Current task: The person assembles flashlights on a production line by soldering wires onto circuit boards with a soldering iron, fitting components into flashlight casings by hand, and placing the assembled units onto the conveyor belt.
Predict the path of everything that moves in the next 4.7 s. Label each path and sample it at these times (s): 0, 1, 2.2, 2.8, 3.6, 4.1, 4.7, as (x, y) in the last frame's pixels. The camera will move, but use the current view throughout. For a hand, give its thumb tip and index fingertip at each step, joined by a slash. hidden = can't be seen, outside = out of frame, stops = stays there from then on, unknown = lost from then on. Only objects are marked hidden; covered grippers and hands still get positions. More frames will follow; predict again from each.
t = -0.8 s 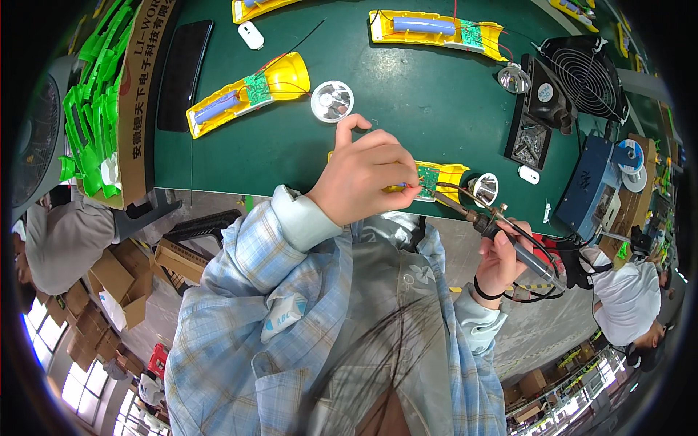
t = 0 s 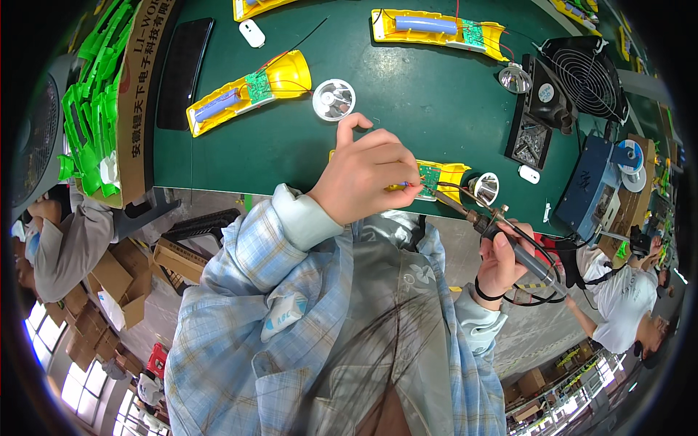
grey soldering iron with solder feed tube: (505, 240) (511, 240) (528, 306) (522, 311) (522, 288) (543, 278) (525, 282)
left hand: (410, 186)/(405, 184) (409, 185)/(406, 182) (403, 188)/(405, 180) (281, 194)/(295, 189) (306, 233)/(312, 227) (310, 233)/(315, 228) (294, 197)/(300, 193)
right hand: (501, 236)/(504, 226) (497, 233)/(505, 220) (519, 288)/(524, 279) (518, 297)/(520, 293) (512, 274)/(516, 268) (536, 266)/(538, 258) (512, 272)/(516, 262)

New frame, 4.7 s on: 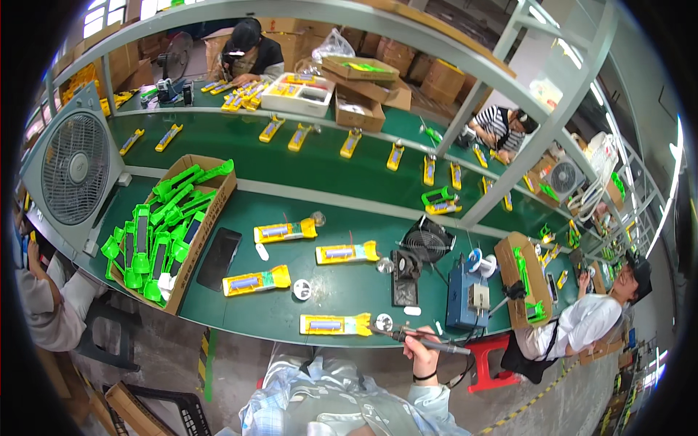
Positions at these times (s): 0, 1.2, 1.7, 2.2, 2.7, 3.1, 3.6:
grey soldering iron with solder feed tube: (422, 341) (417, 352) (409, 339) (409, 334) (407, 329) stops
left hand: (272, 353)/(275, 352) (335, 331)/(336, 318) (339, 330)/(342, 326) stops
right hand: (409, 338)/(410, 335) (415, 351)/(415, 346) (410, 337)/(411, 333) (408, 333)/(408, 328) (404, 328)/(403, 324) stops

